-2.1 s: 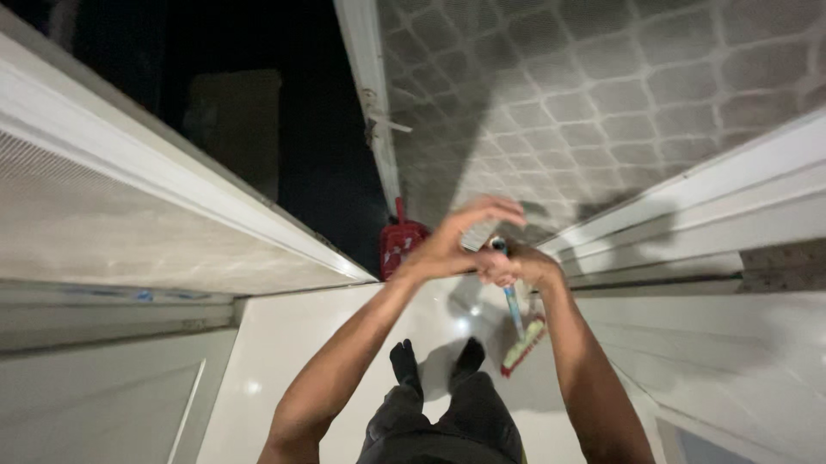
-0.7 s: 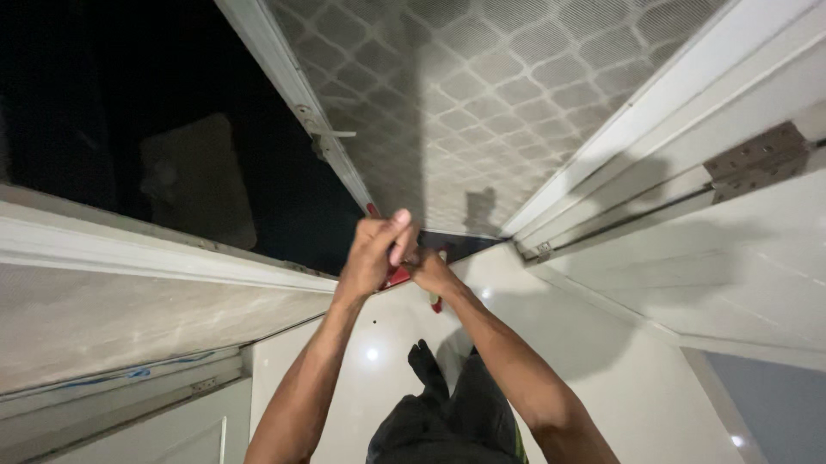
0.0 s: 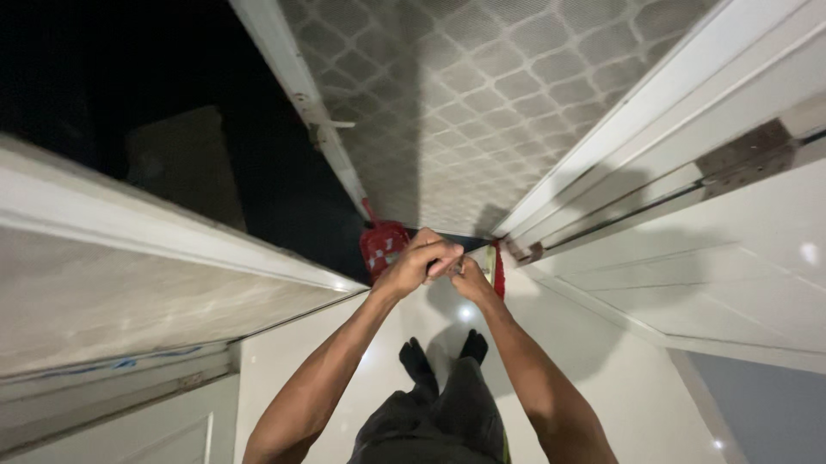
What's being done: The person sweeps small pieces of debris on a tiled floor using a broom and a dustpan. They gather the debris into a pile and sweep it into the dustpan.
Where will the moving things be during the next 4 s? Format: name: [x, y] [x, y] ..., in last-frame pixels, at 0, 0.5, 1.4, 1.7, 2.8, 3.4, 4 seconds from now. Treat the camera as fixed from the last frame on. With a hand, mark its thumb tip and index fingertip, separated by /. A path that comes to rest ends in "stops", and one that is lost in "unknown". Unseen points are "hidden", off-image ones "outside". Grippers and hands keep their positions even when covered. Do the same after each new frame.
broom with red and pale green head: [470, 268] [425, 274] [665, 408] [623, 392] [419, 299] [474, 305] [413, 309]
left hand: [454, 245]/[428, 274] [412, 265]/[388, 291] [635, 368]/[615, 397] [591, 358]/[577, 384] [400, 297]/[390, 319] [443, 322]/[432, 343] [416, 343]/[418, 351]
right hand: [453, 274]/[441, 263] [401, 285]/[394, 277] [603, 381]/[618, 379] [564, 364]/[573, 367] [390, 293]/[388, 286] [434, 310]/[443, 304] [381, 315]/[384, 296]

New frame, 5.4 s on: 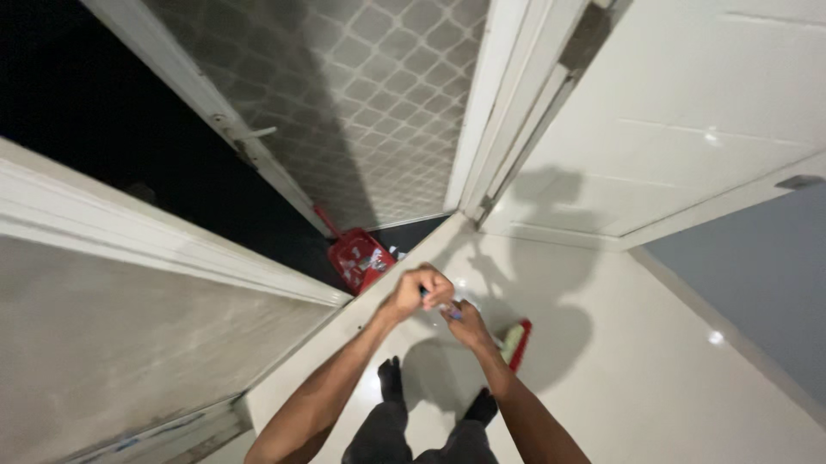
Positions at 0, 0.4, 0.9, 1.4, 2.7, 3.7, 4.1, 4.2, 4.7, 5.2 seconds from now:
broom with red and pale green head: [475, 325] [351, 281] [386, 311] [472, 383] [551, 329] [436, 226] [426, 198] [421, 202] [379, 238] [498, 250]
left hand: [433, 285]/[422, 297] [329, 278]/[315, 287] [345, 289]/[330, 302] [447, 312]/[436, 326] [519, 282]/[509, 295] [413, 213]/[406, 222] [386, 192]/[376, 199] [385, 197]/[372, 201] [360, 181]/[351, 192] [491, 187]/[477, 201]
right hand: [441, 311]/[447, 309] [339, 288]/[334, 274] [373, 295]/[372, 291] [456, 343]/[460, 353] [517, 311]/[519, 317] [410, 243]/[405, 226] [398, 223]/[403, 215] [394, 228]/[398, 219] [371, 247]/[366, 237] [476, 245]/[477, 239]

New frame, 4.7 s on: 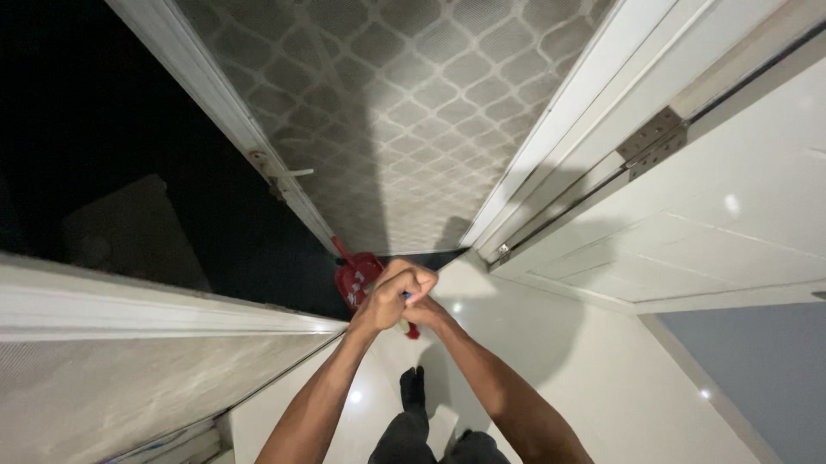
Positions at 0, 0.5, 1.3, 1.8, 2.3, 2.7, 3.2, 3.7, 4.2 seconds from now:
broom with red and pale green head: [410, 313] [535, 346] [549, 334] [409, 305] [513, 334] [656, 433] [614, 439] [451, 368] [463, 397]
left hand: [414, 284]/[400, 288] [551, 308]/[533, 316] [528, 305]/[515, 309] [430, 276]/[415, 271] [542, 291]/[522, 301] [628, 368]/[616, 383] [594, 388]/[577, 392] [452, 359]/[438, 360] [520, 426]/[503, 416]
right hand: [393, 305]/[389, 293] [503, 319]/[504, 312] [508, 320]/[515, 327] [392, 293]/[390, 281] [477, 309]/[478, 306] [594, 395]/[602, 398] [559, 398]/[562, 407] [412, 341]/[415, 339] [436, 359]/[438, 352]

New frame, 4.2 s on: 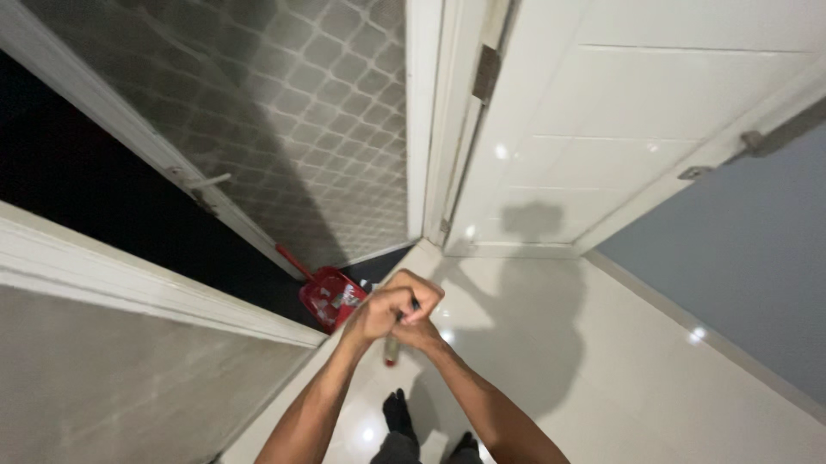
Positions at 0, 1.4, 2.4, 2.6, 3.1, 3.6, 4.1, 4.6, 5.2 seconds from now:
broom with red and pale green head: [400, 331] [403, 332] [504, 402] [535, 437] [462, 394] [328, 311] [373, 337] [484, 431] [423, 355]
left hand: [410, 308]/[402, 310] [373, 281]/[363, 297] [487, 345]/[495, 361] [506, 378]/[519, 391] [431, 338]/[444, 349] [282, 265]/[292, 264] [332, 290]/[333, 288] [458, 400]/[462, 394] [360, 321]/[362, 313]
right hand: [389, 320]/[390, 314] [387, 314]/[394, 323] [487, 371]/[495, 384] [509, 401]/[518, 418] [443, 364]/[454, 385] [323, 290]/[338, 308] [375, 310]/[383, 322] [469, 404]/[481, 425] [402, 336]/[413, 358]

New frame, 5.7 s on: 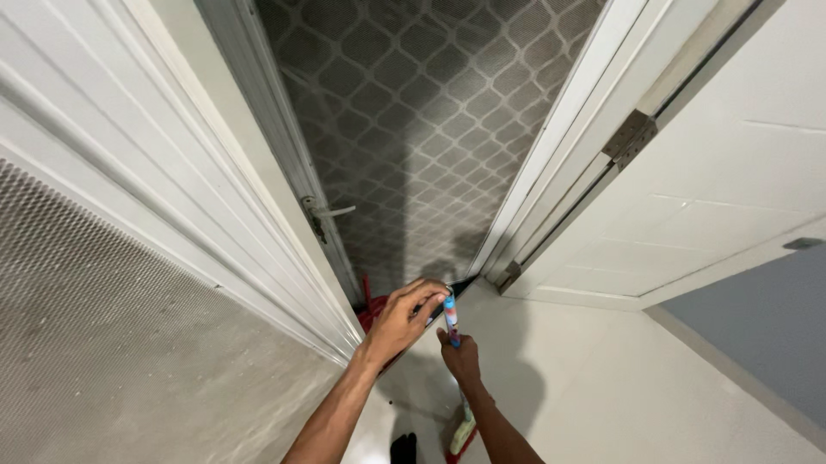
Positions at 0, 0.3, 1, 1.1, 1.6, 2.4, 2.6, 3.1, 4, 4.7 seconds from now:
broom with red and pale green head: [458, 361] [493, 379] outside outside [470, 374] [543, 440] outside outside [457, 409] outside
left hand: [443, 299]/[449, 294] [480, 310]/[490, 312] [558, 379]/[553, 385] [543, 373]/[535, 381] [442, 314]/[434, 292] [543, 385]/[535, 417] [571, 427]/[560, 457] [546, 426]/[528, 439] [464, 378]/[444, 401] [505, 442]/[491, 454]
right hand: [441, 330]/[449, 352] [477, 356]/[481, 374] outside [560, 461]/outside [452, 345]/[464, 372] [510, 403]/[520, 419] [538, 459]/outside [514, 429]/[510, 433] [443, 376]/[446, 370] [474, 453]/outside

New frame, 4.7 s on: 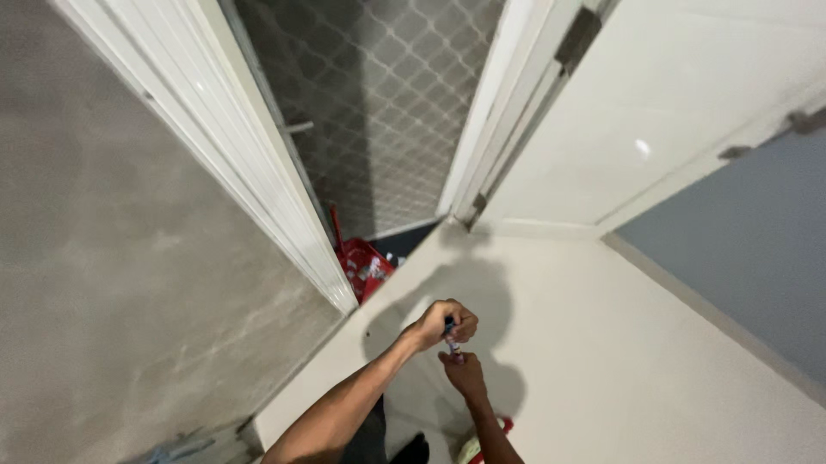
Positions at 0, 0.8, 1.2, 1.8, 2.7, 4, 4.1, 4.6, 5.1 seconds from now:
broom with red and pale green head: [461, 371] [384, 236] [455, 271] [558, 333] [451, 211] [516, 212] [538, 219] [649, 244] [535, 225]
left hand: [459, 318]/[447, 330] [405, 237]/[393, 239] [450, 227]/[441, 240] [538, 288]/[533, 299] [468, 167]/[458, 184] [551, 174]/[536, 175] [576, 183]/[561, 183] [625, 228]/[616, 236] [530, 198]/[519, 210]
right hand: [441, 354]/[451, 369] [372, 245]/[364, 248] [440, 265]/[442, 265] [520, 319]/[524, 322] [422, 231]/[425, 224] [478, 225]/[482, 225] [511, 229]/[514, 228] [594, 258]/[603, 253] [500, 240]/[498, 235]

